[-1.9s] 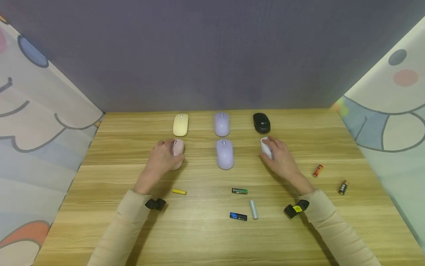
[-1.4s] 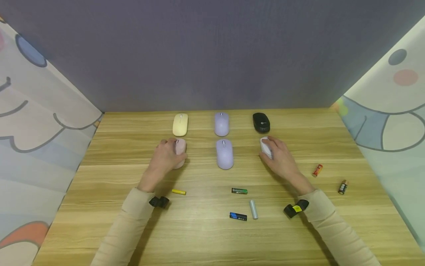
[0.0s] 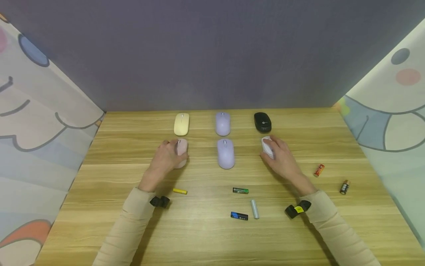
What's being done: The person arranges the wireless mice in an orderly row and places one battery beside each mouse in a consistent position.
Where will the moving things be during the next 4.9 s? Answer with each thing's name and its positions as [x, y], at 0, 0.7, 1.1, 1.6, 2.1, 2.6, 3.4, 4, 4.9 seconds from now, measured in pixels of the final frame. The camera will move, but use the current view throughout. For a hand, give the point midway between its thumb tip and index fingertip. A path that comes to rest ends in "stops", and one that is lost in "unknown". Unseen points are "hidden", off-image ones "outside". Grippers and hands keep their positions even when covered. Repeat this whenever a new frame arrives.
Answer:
red battery: [319, 171] [319, 171] [319, 171] [319, 171] [319, 171] [319, 171] [319, 171] [320, 170] [301, 148]
right hand: [265, 148] [276, 152] [286, 155] [302, 160] [312, 167] [316, 169] [318, 172] [318, 169] [302, 147]

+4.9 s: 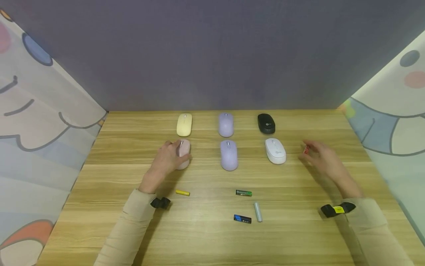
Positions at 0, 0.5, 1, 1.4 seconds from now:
red battery: [305, 150] [297, 142] [286, 133] [280, 129]
right hand: [307, 149] [298, 141] [288, 131] [282, 126]

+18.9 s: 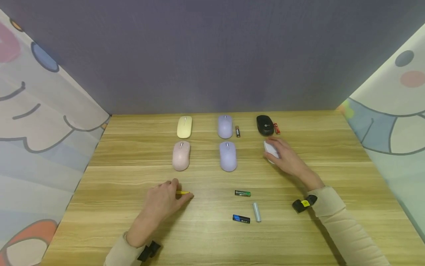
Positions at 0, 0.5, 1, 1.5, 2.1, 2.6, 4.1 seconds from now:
yellow battery: [183, 193] [182, 192] [182, 192] [181, 183] [181, 160] [183, 146] [194, 131]
left hand: [182, 199] [182, 198] [180, 198] [179, 187] [179, 162] [181, 146] [194, 131]

